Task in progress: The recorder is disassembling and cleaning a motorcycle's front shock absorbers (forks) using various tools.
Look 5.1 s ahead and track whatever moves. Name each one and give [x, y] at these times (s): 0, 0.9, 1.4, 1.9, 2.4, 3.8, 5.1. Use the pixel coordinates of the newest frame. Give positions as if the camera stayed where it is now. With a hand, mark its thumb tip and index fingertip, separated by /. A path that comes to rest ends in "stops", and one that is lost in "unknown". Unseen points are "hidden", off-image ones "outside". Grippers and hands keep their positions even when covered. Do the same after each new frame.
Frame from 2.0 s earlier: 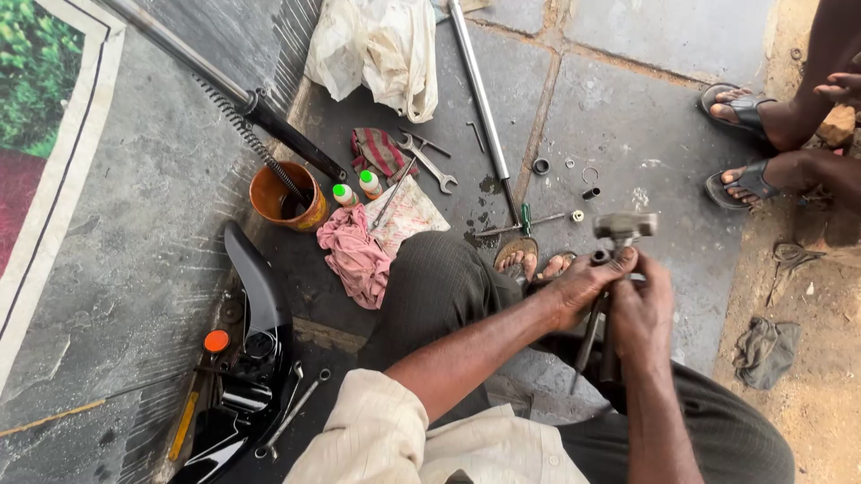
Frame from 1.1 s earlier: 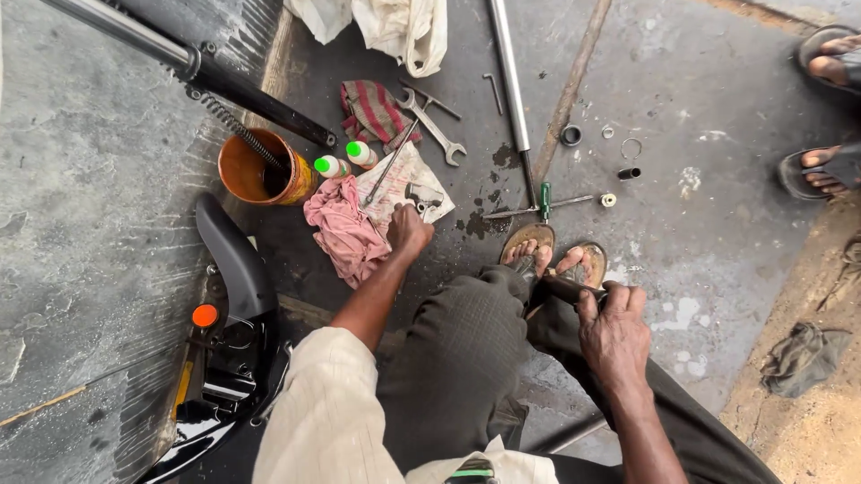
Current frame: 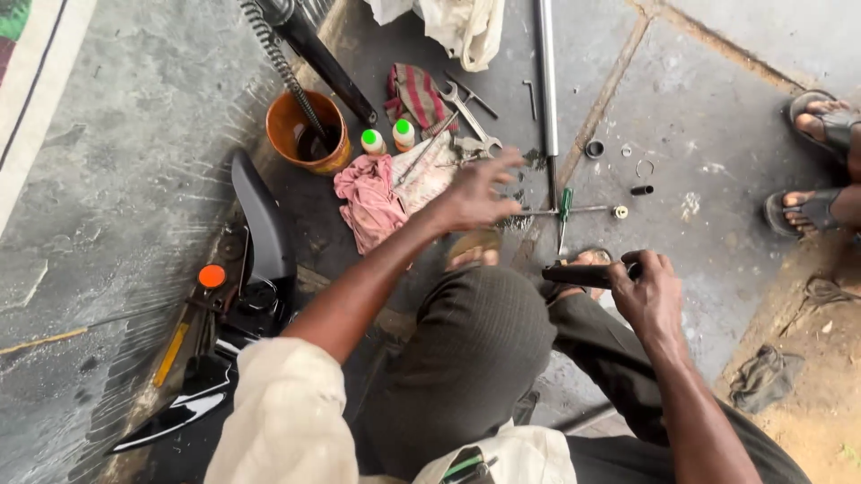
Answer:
black fork outer tube with open end: [592, 274] [457, 204] [607, 166] [609, 251] [588, 250] [583, 275] hidden
large open-ended spanner: [470, 117] [447, 126] [648, 171] [660, 285] [639, 282] [642, 281] [619, 276]
left hand: [517, 208]/[525, 162] [483, 221]/[484, 201] [604, 208]/[615, 178] [614, 283]/[620, 258] [602, 287]/[597, 247] [614, 257]/[617, 246] [607, 246]/[597, 238]
right hand: [617, 264]/[628, 259] [461, 145]/[464, 135] [638, 196]/[638, 186] [669, 319]/[667, 299] [646, 313]/[642, 291] [635, 299]/[660, 270] [642, 298]/[699, 253]

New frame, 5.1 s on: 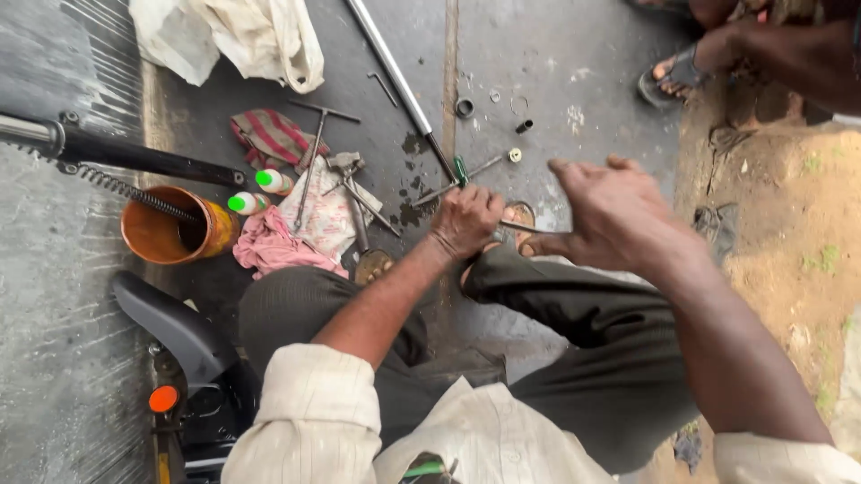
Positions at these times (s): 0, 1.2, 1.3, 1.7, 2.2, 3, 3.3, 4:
left hand: [498, 204]/[486, 202] [497, 208]/[485, 201] [496, 214]/[485, 210] [501, 224]/[492, 215] [502, 214]/[496, 207] stops
right hand: [534, 254]/[566, 182] [526, 254]/[562, 154] [522, 256]/[575, 129] [525, 258]/[576, 139] [535, 271]/[556, 209] [533, 250]/[559, 208] [527, 247]/[562, 135] [528, 240]/[567, 142]

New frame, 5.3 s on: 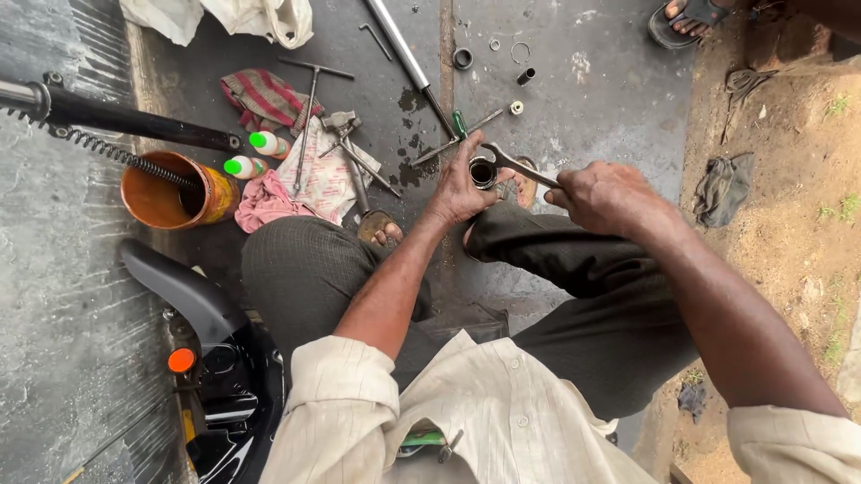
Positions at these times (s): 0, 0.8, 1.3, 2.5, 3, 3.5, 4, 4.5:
black fork outer tube with open end: [482, 172] [489, 165] [512, 166] hidden hidden [476, 184] [484, 161] [492, 165]
large open-ended spanner: [533, 175] [547, 177] [539, 190] [541, 214] [525, 200] [512, 179] [526, 188] [551, 194]
left hand: [499, 195]/[478, 129] [518, 187]/[482, 141] [541, 182]/[502, 147] [509, 166]/[505, 160] [512, 169]/[507, 164] [494, 172]/[492, 159] [509, 174]/[484, 109] [517, 188]/[499, 156]
right hand: [547, 193]/[566, 199] [559, 207]/[575, 213] [548, 214]/[563, 221] [529, 188]/[607, 89] [501, 227]/[548, 193] [505, 234]/[552, 173] [539, 219]/[556, 223] [566, 230]/[570, 239]

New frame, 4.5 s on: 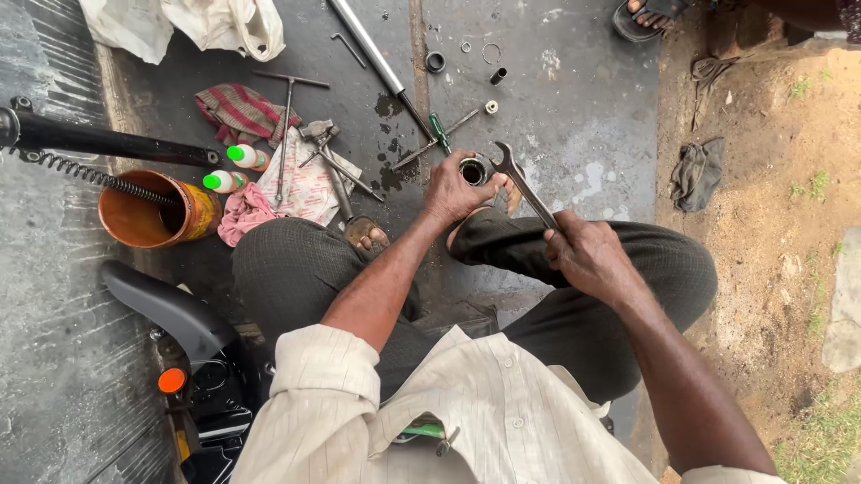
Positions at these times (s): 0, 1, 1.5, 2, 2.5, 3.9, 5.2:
black fork outer tube with open end: [474, 171] [504, 167] [504, 165] [508, 164] [498, 164] hidden hidden
large open-ended spanner: [531, 196] [539, 201] [534, 195] [535, 195] [530, 194] [528, 216] [520, 215]
left hand: [500, 192]/[480, 162] [531, 189]/[507, 154] [535, 186]/[493, 126] [531, 208]/[498, 123] [512, 200]/[499, 134] [515, 181]/[516, 163] [505, 180]/[506, 173]
right hand: [547, 231]/[553, 240] [550, 227]/[553, 222] [549, 226]/[553, 227] [549, 224]/[555, 222] [546, 225]/[549, 226] [533, 218]/[593, 141] [495, 234]/[537, 205]

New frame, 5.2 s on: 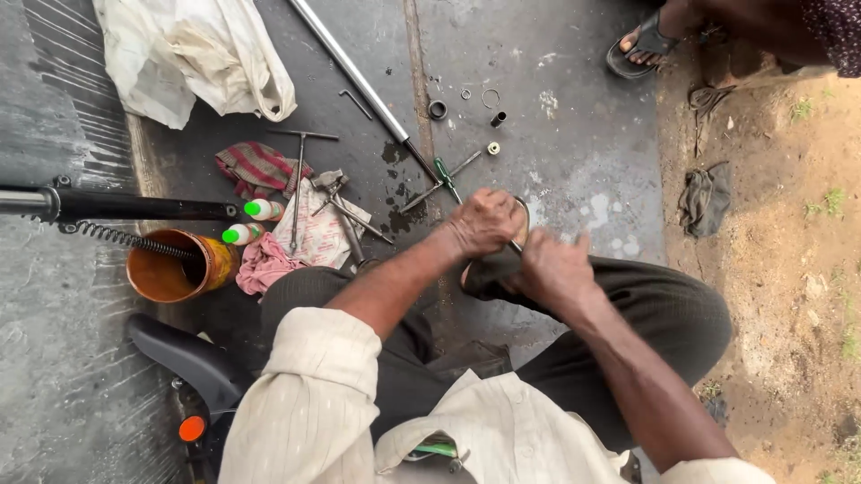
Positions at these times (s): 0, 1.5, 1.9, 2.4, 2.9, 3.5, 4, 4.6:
black fork outer tube with open end: hidden hidden hidden hidden [464, 238] [471, 223] [476, 208] [499, 214]
large open-ended spanner: [517, 247] [518, 263] [515, 262] [494, 270] [517, 202] [461, 232] [507, 216] [511, 264]
left hand: [501, 213]/[501, 207] [500, 215]/[497, 206] [501, 220]/[498, 211] [484, 220]/[479, 211] [460, 200]/[454, 153] [435, 156]/[434, 137] [489, 231]/[474, 192] [513, 241]/[498, 197]
right hand: [492, 269]/[531, 238] [500, 284]/[540, 249] [496, 292]/[535, 253] [502, 278]/[542, 232] [518, 216]/[519, 210] [469, 245]/[463, 216] [505, 229]/[501, 205] [552, 258]/[550, 262]

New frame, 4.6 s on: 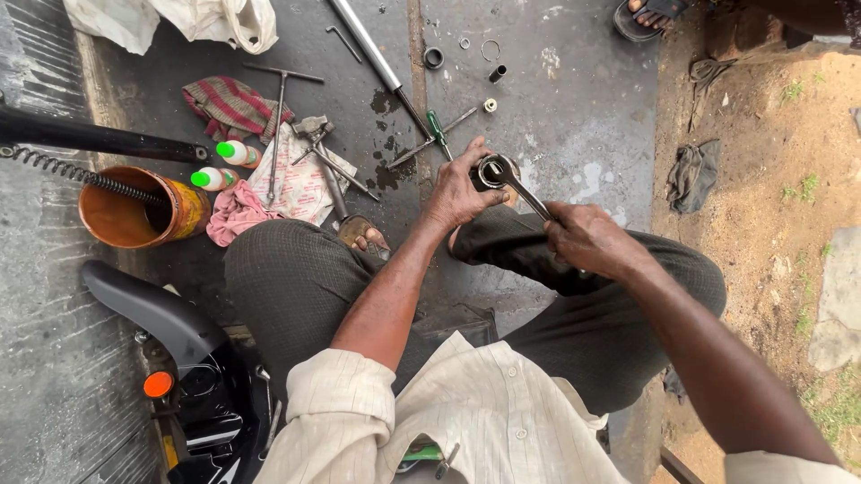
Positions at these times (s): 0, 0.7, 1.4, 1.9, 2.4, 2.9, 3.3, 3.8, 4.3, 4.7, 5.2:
thick T-handle socket wrench: [342, 172] [342, 172] [342, 172] [342, 172] [342, 172] [342, 172] [342, 172] [374, 163] [448, 141] [442, 278] [423, 259]
black fork outer tube with open end: [492, 172] [505, 170] [510, 167] [506, 153] [500, 168] [436, 175] [188, 142] [234, 129] [411, 197] [418, 205] [418, 197]
large open-ended spanner: [534, 202] [544, 202] [547, 196] [540, 183] [568, 192] [483, 193] [438, 193] [446, 187] [446, 187] [446, 187] hidden
left hand: [505, 202]/[493, 155] [512, 193]/[507, 151] [517, 192]/[505, 134] [517, 164]/[504, 144] [504, 188]/[499, 161] [450, 191]/[419, 133] [232, 130]/[159, 99] [271, 123]/[207, 100] [433, 207]/[401, 175] [436, 228]/[401, 186] [432, 225]/[415, 184]
right hand: [546, 220]/[542, 225] [559, 222]/[553, 216] [555, 217]/[551, 211] [542, 203]/[541, 196] [576, 209]/[573, 204] [453, 181]/[456, 164] [408, 203]/[407, 184] [371, 204]/[371, 193] [489, 143]/[494, 140] [479, 258]/[474, 228] [463, 259]/[456, 233]

